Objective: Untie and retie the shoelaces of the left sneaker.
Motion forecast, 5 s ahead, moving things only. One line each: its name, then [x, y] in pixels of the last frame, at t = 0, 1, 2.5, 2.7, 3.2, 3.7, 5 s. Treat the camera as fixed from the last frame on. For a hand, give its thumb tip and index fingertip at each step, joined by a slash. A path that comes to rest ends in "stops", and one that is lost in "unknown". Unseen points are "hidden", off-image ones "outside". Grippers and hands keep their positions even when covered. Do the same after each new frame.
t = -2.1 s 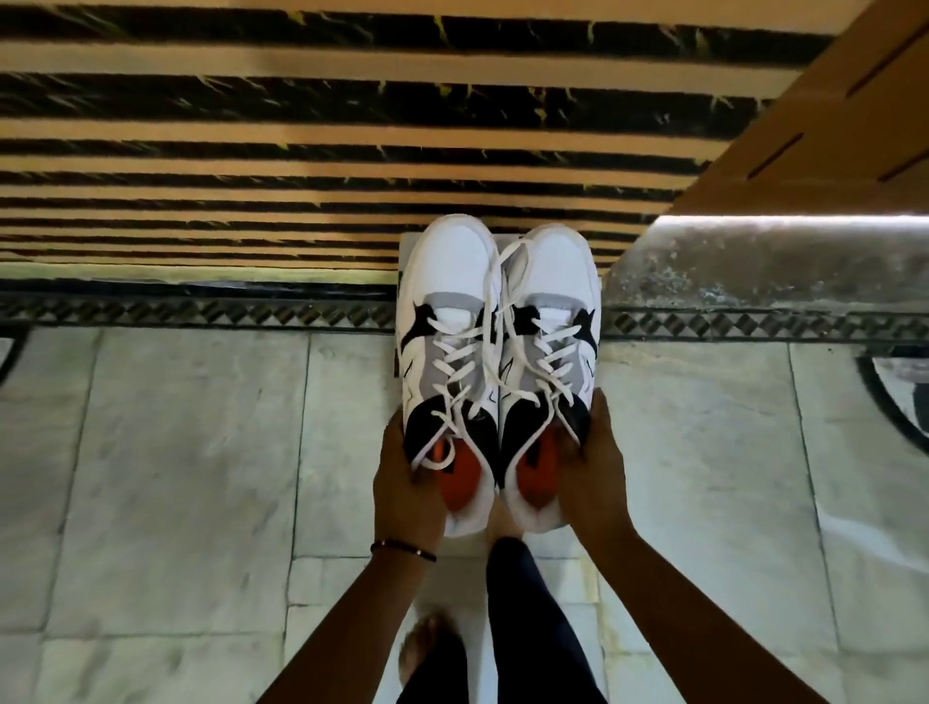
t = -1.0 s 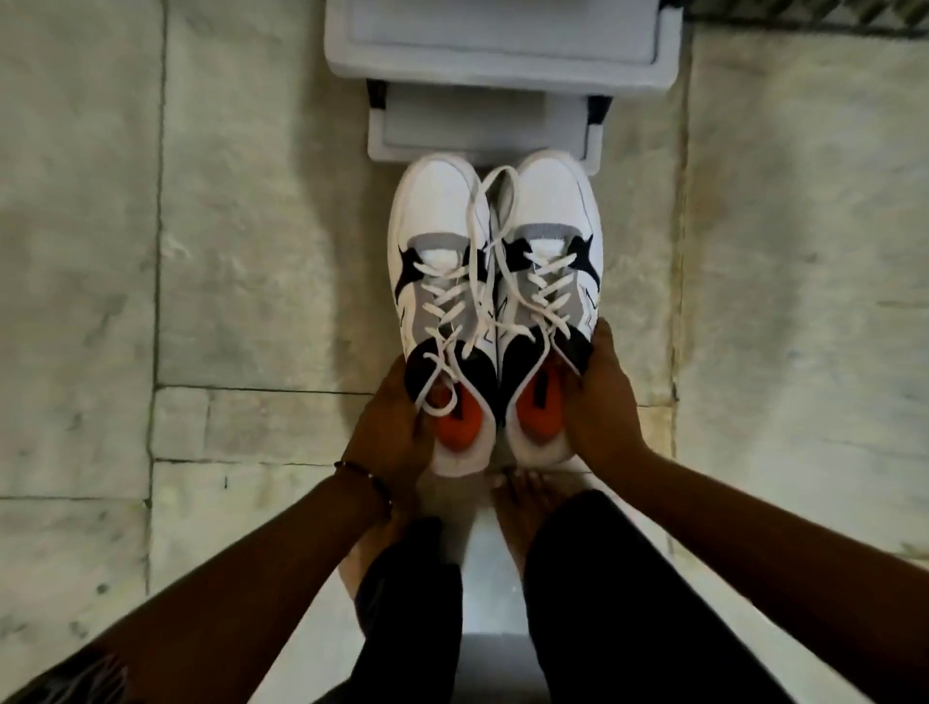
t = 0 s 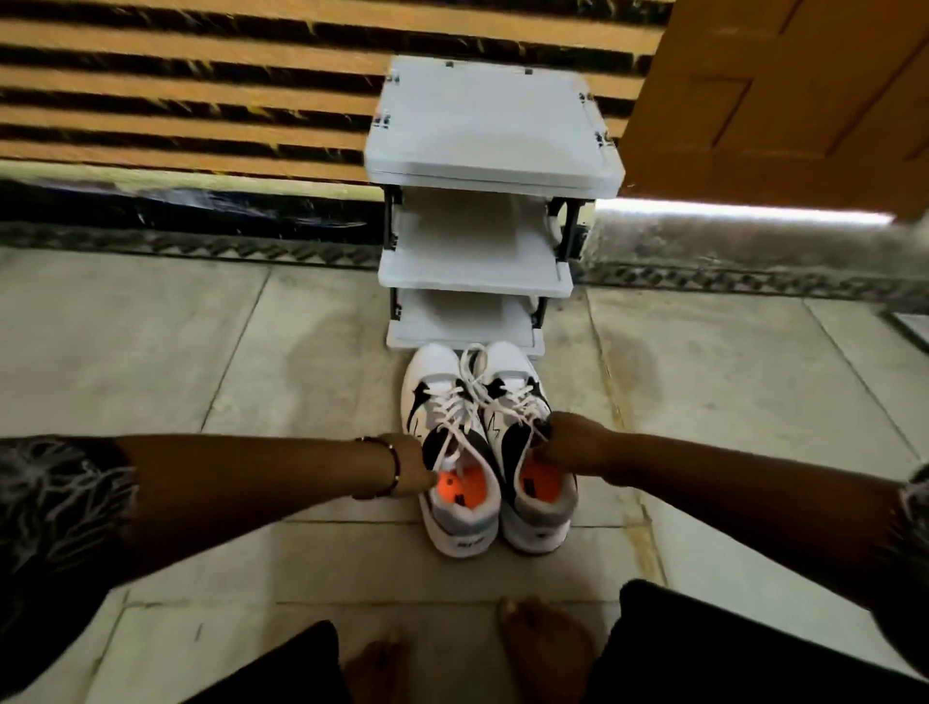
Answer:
white and black sneaker: [451, 447] [442, 456] stops
left hand: [444, 471]/[425, 460] [437, 450]/[443, 448] [452, 245]/[474, 239] [469, 268]/[487, 267] [422, 319]/[444, 313] [440, 417]/[478, 378] [457, 360]/[459, 370]
right hand: [527, 458]/[534, 458] [467, 491]/[456, 449] [435, 313]/[422, 310] [434, 320]/[436, 337] [468, 298]/[457, 313] [451, 336]/[441, 342] [459, 348]/[447, 337]

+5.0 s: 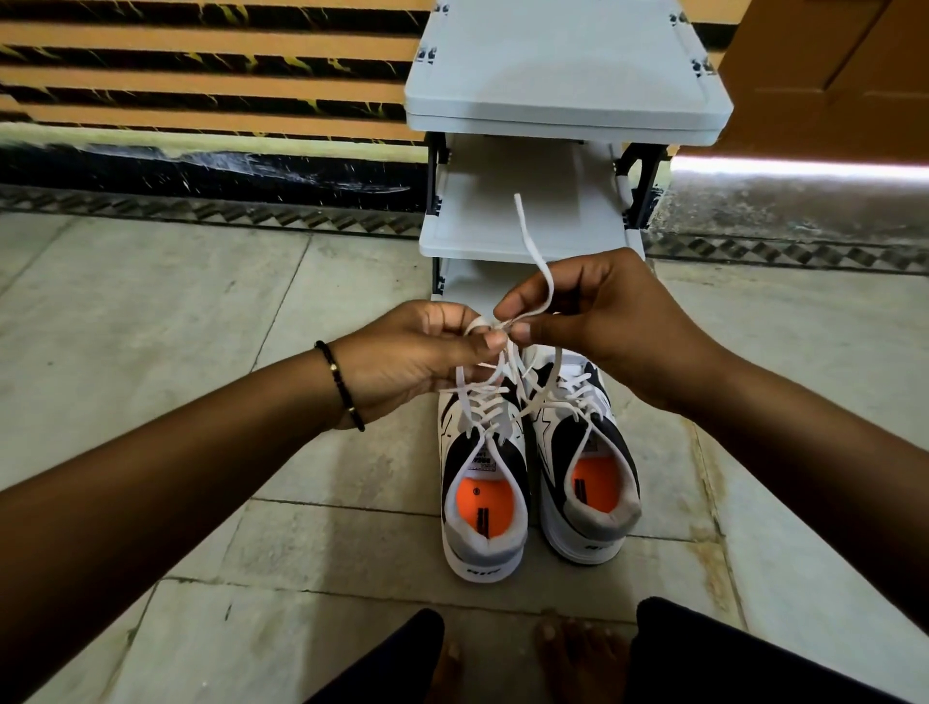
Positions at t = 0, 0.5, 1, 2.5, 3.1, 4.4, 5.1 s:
left hand: [508, 344]/[509, 354] [496, 333]/[528, 311] [381, 347]/[383, 324] [466, 434]/[468, 428] [440, 419]/[469, 407] [446, 391]/[462, 408] [477, 434]/[500, 413]
right hand: [512, 330]/[498, 315] [506, 336]/[492, 322] [613, 295]/[594, 313] [519, 452]/[521, 458] [541, 440]/[533, 441] [492, 402]/[475, 413] [485, 438]/[467, 399]

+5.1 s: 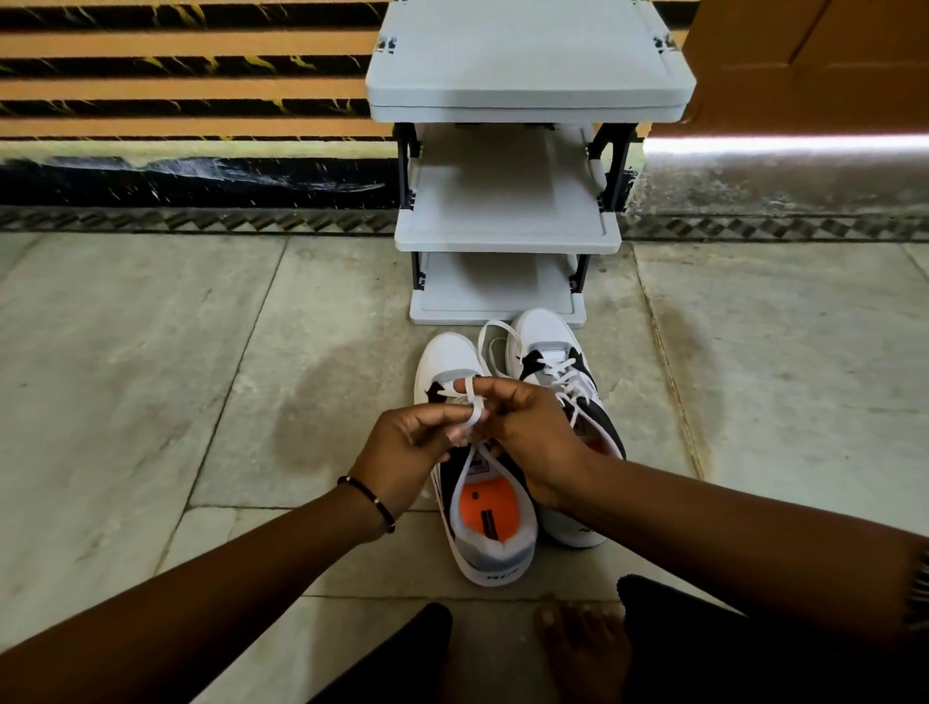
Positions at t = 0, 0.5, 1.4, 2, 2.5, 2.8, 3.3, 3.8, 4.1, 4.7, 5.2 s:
left hand: [463, 426]/[484, 403] [473, 430]/[462, 394] [460, 414]/[460, 416] [455, 407]/[457, 406] [457, 401]/[465, 408] [457, 399]/[464, 404] [450, 387]/[457, 404] [468, 430]/[475, 399] [474, 422]/[478, 391] [448, 408]/[455, 412] [394, 418]/[399, 423]
right hand: [471, 429]/[451, 391] [476, 421]/[468, 410] [468, 420]/[452, 406] [473, 434]/[461, 427] [473, 405]/[464, 397] [471, 405]/[466, 421] [479, 405]/[469, 413] [478, 427]/[472, 423] [476, 424]/[479, 419] [471, 422]/[466, 405] [531, 445]/[507, 428]

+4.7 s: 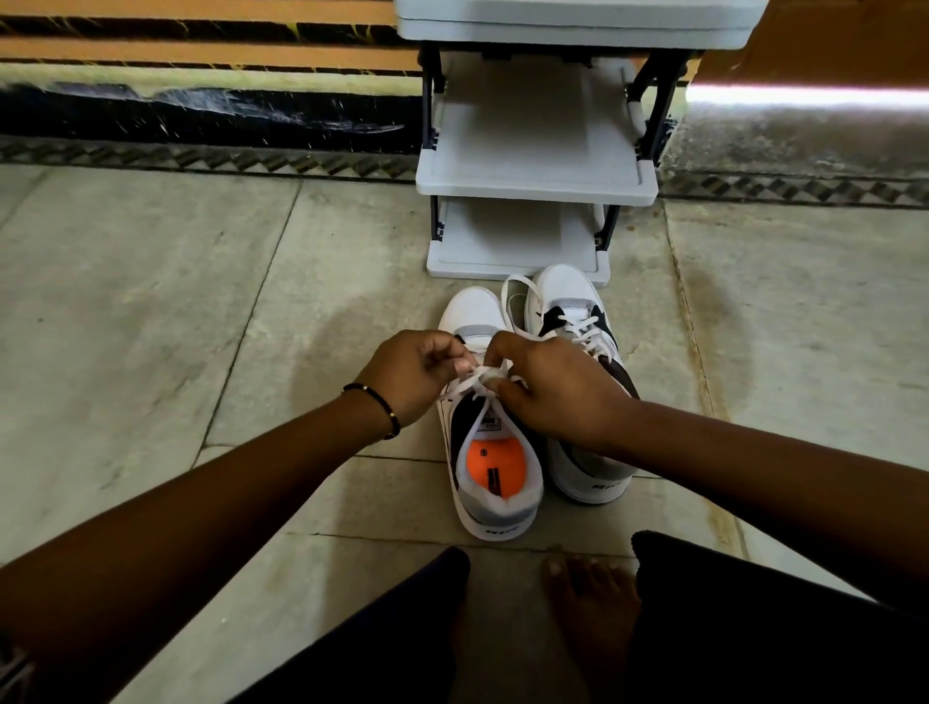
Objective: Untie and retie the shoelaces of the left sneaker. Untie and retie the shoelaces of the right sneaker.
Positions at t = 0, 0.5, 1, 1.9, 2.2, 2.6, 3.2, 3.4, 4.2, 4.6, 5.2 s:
white and black sneaker: [581, 382] [581, 382] [581, 382] [587, 402] [594, 400] [593, 399] [598, 401] [599, 400] [600, 401] [602, 400] [592, 400]
left hand: [466, 359]/[473, 364] [409, 368]/[414, 374] [413, 362]/[396, 353] [536, 483]/[520, 386] [571, 451]/[570, 386] [589, 431]/[575, 347] [602, 332]/[611, 317] [613, 355]/[632, 347] [609, 354]/[625, 361] [578, 313]/[594, 318] [473, 299]/[495, 287]
right hand: [490, 374]/[486, 356] [550, 400]/[526, 382] [561, 406]/[551, 391] [626, 434]/[618, 376] [609, 378]/[608, 371] [601, 376]/[603, 384] [612, 330]/[601, 352] [625, 320]/[613, 344] [627, 317]/[614, 334] [637, 309]/[618, 324] [692, 337]/[680, 349]

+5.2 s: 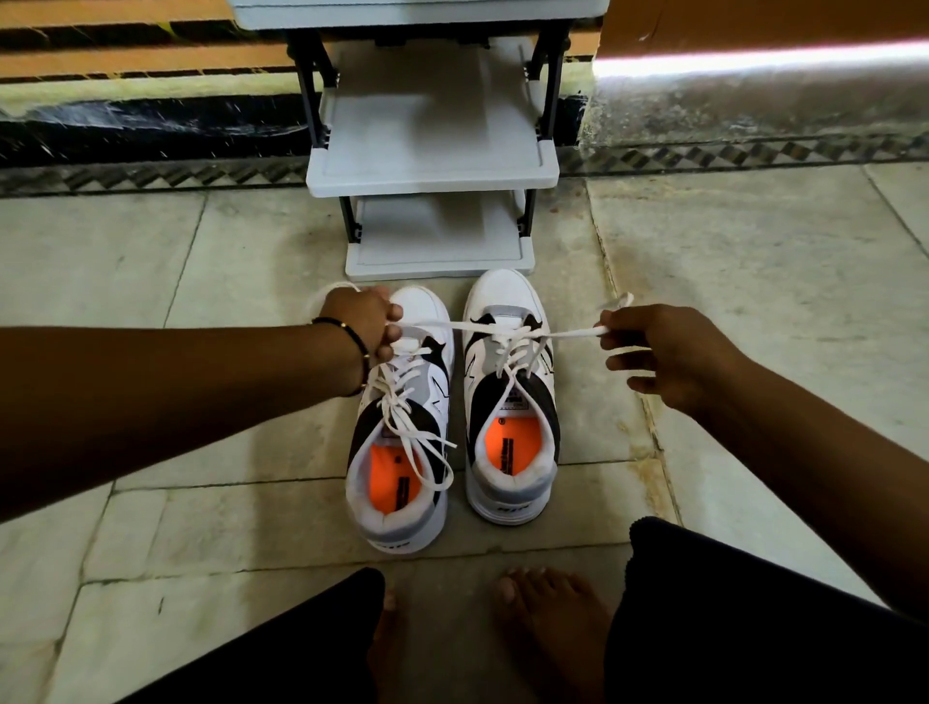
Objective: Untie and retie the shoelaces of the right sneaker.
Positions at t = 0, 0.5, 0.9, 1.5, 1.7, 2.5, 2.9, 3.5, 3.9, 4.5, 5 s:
left hand: [377, 303]/[399, 288] [460, 342]/[462, 310] [495, 358]/[502, 355] [439, 359]/[463, 364] [438, 352]/[455, 363] [474, 320]/[487, 347] [490, 340]/[513, 337] [513, 342]/[502, 321] [521, 350]/[518, 338] [516, 343]/[510, 338] [504, 329]/[505, 330]
right hand: [599, 318]/[589, 333] [544, 329]/[541, 308] [527, 354]/[516, 352] [552, 367]/[547, 373] [553, 374]/[553, 381] [535, 323]/[522, 339] [530, 335]/[509, 320] [525, 337]/[526, 327] [513, 345]/[508, 343] [519, 344]/[513, 342] [547, 337]/[541, 336]

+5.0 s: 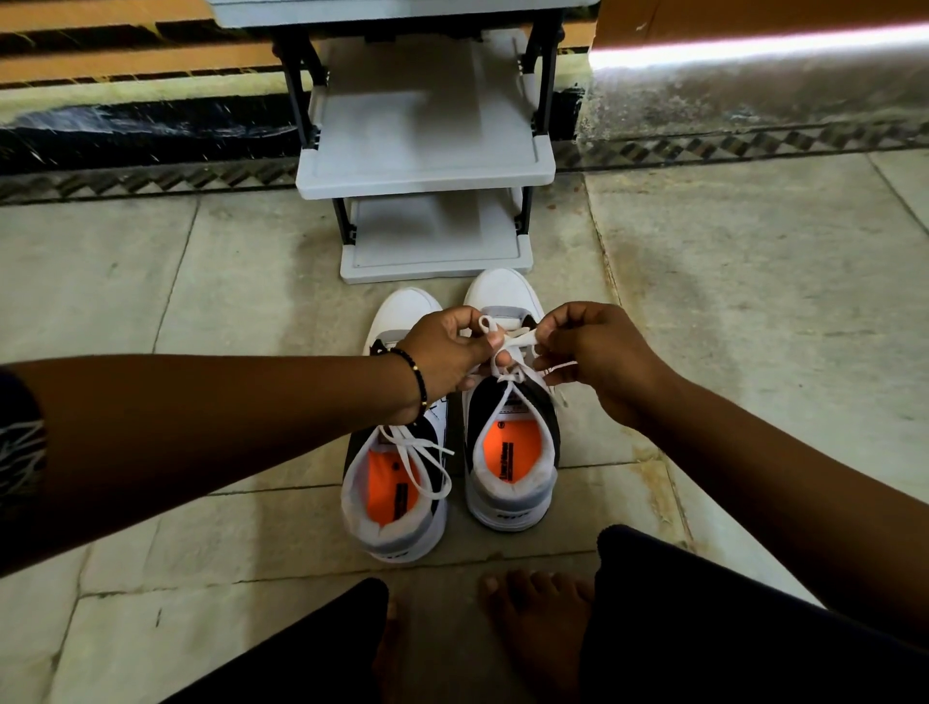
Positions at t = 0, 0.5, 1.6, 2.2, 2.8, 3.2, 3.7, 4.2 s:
left hand: [501, 331]/[501, 333] [501, 338]/[504, 337] [505, 341]/[504, 343] [503, 343]/[508, 347] [514, 369]/[512, 336] [503, 353]/[511, 345] [503, 342]/[504, 328] [453, 342]/[469, 345]
right hand: [545, 338]/[539, 339] [522, 340]/[526, 294] [513, 356]/[518, 363] [533, 369]/[503, 358] [527, 366]/[518, 356] [508, 357]/[518, 352] [509, 354]/[511, 351] [569, 378]/[550, 381]

